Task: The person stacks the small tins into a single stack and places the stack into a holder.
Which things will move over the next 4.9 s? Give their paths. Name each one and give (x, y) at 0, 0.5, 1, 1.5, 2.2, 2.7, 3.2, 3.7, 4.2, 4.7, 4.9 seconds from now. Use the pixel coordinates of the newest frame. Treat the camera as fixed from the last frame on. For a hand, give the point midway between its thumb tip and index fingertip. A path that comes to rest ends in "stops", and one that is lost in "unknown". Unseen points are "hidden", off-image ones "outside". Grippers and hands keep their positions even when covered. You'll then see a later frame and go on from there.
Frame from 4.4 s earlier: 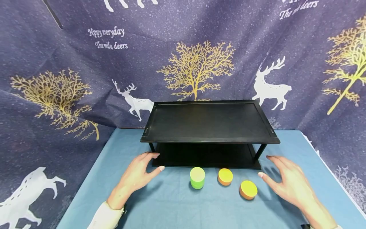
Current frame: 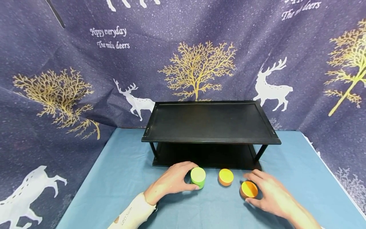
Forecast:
small orange tin: (249, 190) (249, 190) (249, 190) (249, 190) (249, 190) (247, 189) (245, 187) (245, 186) (243, 184) (242, 183) (240, 182)
right hand: (244, 191) (245, 193) (243, 195) (243, 195) (243, 195) (240, 193) (240, 192) (239, 190) (238, 187) (237, 186) (236, 185)

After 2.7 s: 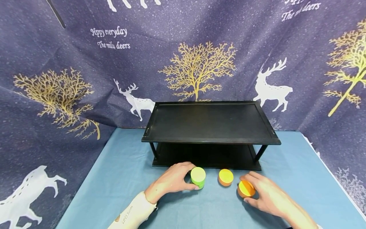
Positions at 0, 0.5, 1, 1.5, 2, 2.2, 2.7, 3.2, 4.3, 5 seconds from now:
small orange tin: (246, 189) (245, 187) (245, 186) (243, 184) (242, 183) (240, 182) (237, 180) (234, 179) (229, 176) (226, 174)
right hand: (240, 193) (240, 192) (239, 190) (238, 187) (237, 186) (236, 185) (232, 183) (229, 181) (223, 178) (220, 177)

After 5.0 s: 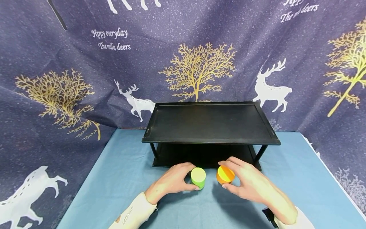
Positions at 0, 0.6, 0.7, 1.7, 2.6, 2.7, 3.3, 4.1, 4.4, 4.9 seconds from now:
small orange tin: (226, 174) (223, 174) (222, 173) (217, 171) (214, 169) (213, 169) (210, 168) (205, 168) (202, 169) (200, 170)
right hand: (220, 177) (217, 176) (217, 176) (212, 174) (208, 171) (208, 171) (205, 169) (201, 171) (198, 172) (196, 171)

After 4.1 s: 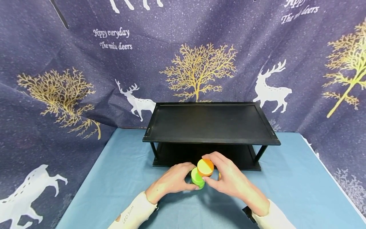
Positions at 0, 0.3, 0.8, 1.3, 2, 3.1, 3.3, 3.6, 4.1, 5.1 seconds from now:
small orange tin: (205, 168) (203, 169) (200, 169) stops

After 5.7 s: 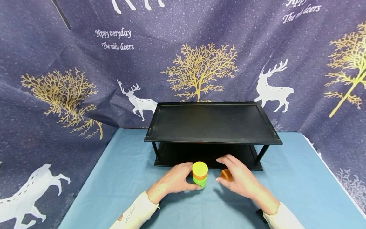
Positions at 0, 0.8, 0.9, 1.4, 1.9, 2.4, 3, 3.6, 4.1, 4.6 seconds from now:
right hand: (216, 172) (220, 174) (220, 175) (221, 177) (223, 179) (224, 180) (225, 180) (224, 179) stops

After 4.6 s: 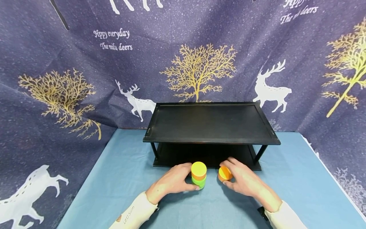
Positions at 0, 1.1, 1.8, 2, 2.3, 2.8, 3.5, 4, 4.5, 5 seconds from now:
small orange tin: (225, 174) (225, 170) (224, 168) (224, 167) (223, 167) (223, 166) (222, 164) stops
right hand: (222, 177) (221, 173) (220, 170) (220, 169) (219, 169) (218, 168) (218, 166) stops

